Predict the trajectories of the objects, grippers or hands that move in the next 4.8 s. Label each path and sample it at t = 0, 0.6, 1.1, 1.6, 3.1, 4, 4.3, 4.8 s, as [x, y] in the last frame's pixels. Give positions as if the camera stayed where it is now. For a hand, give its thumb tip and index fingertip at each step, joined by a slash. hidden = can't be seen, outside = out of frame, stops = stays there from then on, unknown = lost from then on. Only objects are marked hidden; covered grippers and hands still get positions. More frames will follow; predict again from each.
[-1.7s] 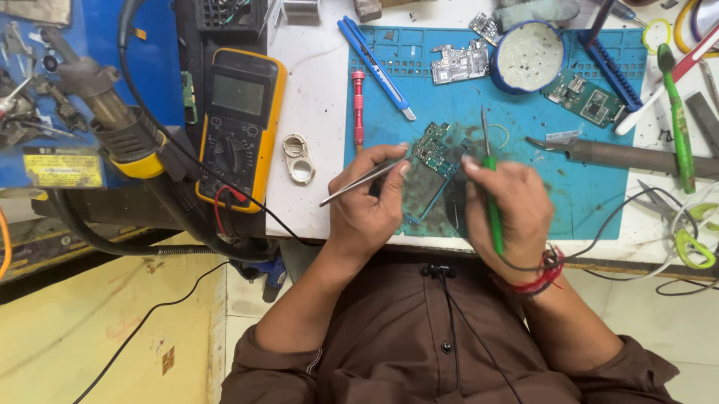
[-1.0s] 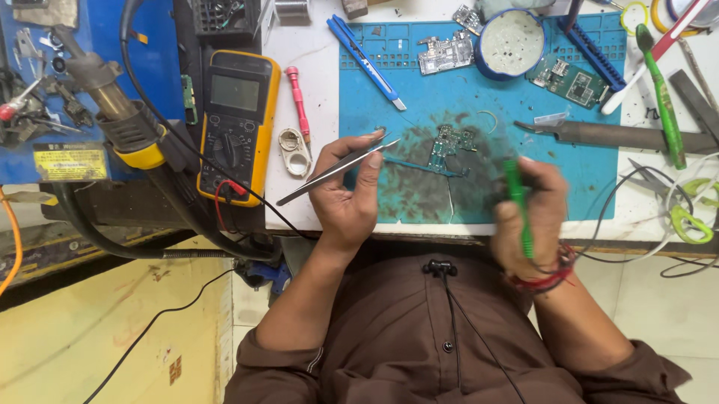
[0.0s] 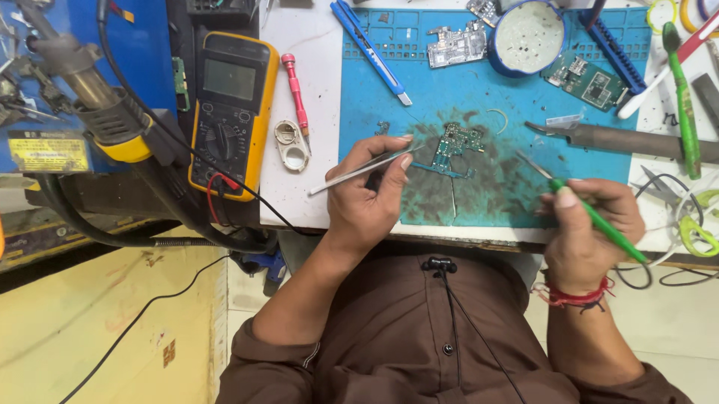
metal tweezers: [364, 169] [395, 179] [398, 179] [398, 179] [399, 179] [388, 192] [370, 186] [344, 178]
green soldering iron: [584, 209] [530, 186] [526, 184] [524, 185] [531, 176] [489, 171] [492, 166] [481, 166]
green phone circuit board with a long thin arm: [456, 147] [455, 140] [457, 139] [457, 141] [457, 141] [468, 136] [462, 140] [430, 166]
left hand: [407, 157]/[404, 142] [430, 163]/[433, 151] [434, 162]/[433, 153] [435, 162]/[432, 153] [435, 164]/[433, 153] [425, 172]/[418, 160] [415, 175]/[407, 161] [387, 163]/[378, 151]
right hand: [567, 191]/[577, 186] [510, 172]/[520, 173] [505, 171]/[516, 172] [504, 170]/[515, 173] [513, 167]/[520, 156] [458, 173]/[468, 149] [455, 171]/[471, 143] [456, 178]/[465, 146]

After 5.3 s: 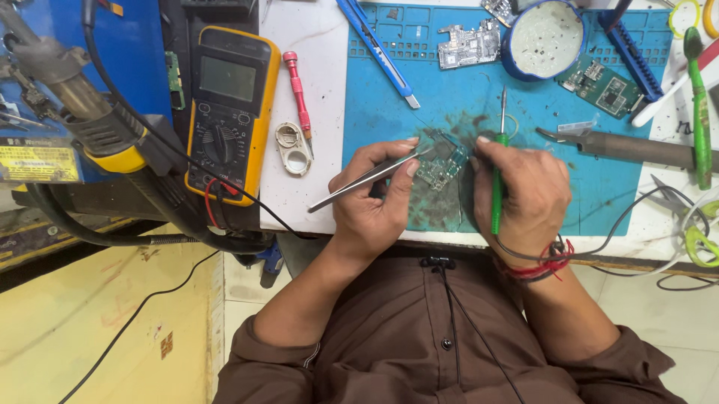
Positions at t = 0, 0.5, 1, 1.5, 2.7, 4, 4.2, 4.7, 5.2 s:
green soldering iron: [499, 168] [492, 142] [521, 175] [511, 199] [505, 200] stops
green phone circuit board with a long thin arm: [442, 168] [437, 142] [440, 145] stops
left hand: [411, 163]/[403, 152] [411, 160]/[404, 150] [417, 160]/[413, 151] [421, 159]/[419, 150] stops
right hand: [479, 162]/[483, 144] [472, 137]/[478, 121] [502, 161]/[511, 139] [482, 182]/[490, 176] [476, 181]/[484, 174] stops

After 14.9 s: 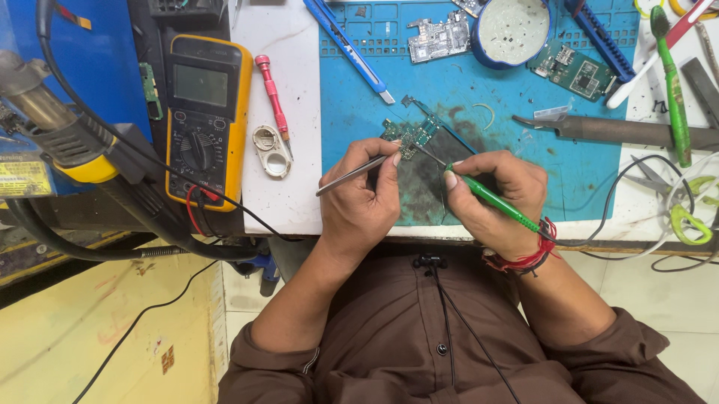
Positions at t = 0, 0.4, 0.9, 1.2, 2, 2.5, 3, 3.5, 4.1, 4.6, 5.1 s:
green soldering iron: [477, 190] [478, 190] [479, 191] [479, 190] [479, 189] [480, 189] [478, 190] [479, 190] [471, 159] [473, 156] [462, 154]
green phone circuit board with a long thin arm: [416, 136] [416, 136] [416, 136] [415, 136] [415, 136] [416, 136] [415, 136] [416, 136] [416, 135] [413, 135] [422, 123]
left hand: [394, 154]/[392, 146] [395, 154]/[392, 146] [394, 154]/[391, 147] [394, 155]/[391, 146] [395, 154]/[392, 145] [395, 155]/[390, 145] [395, 155]/[392, 145] [394, 155]/[391, 146] [393, 152]/[386, 145] [388, 152]/[377, 139] [384, 155]/[371, 140]
right hand: [451, 175]/[462, 168] [451, 175]/[461, 169] [452, 174]/[462, 170] [452, 175]/[463, 170] [452, 173]/[463, 169] [452, 174]/[462, 168] [451, 175]/[462, 169] [453, 175]/[464, 170] [447, 166]/[460, 128] [449, 162]/[462, 124] [447, 167]/[453, 135]

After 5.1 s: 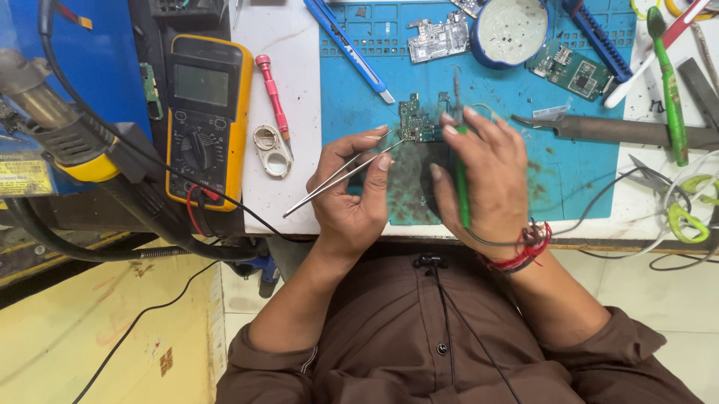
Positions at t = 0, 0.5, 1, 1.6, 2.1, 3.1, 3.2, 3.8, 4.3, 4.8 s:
metal tweezers: [342, 175] [348, 174] [352, 171] [367, 171] [372, 172] stops
green soldering iron: [461, 155] [459, 164] [474, 154] [495, 167] [505, 170] [499, 172] stops
green phone circuit board with a long thin arm: [421, 123] [425, 139] [444, 125] [435, 139] stops
left hand: [383, 156]/[371, 141] [393, 156]/[381, 142] [398, 157]/[386, 145] [411, 155]/[402, 146] [411, 157]/[405, 150] stops
right hand: [447, 168]/[452, 135] [437, 163]/[443, 140] [449, 152]/[459, 128] [476, 156]/[491, 133] [478, 159]/[484, 150] [473, 161]/[480, 152] stops

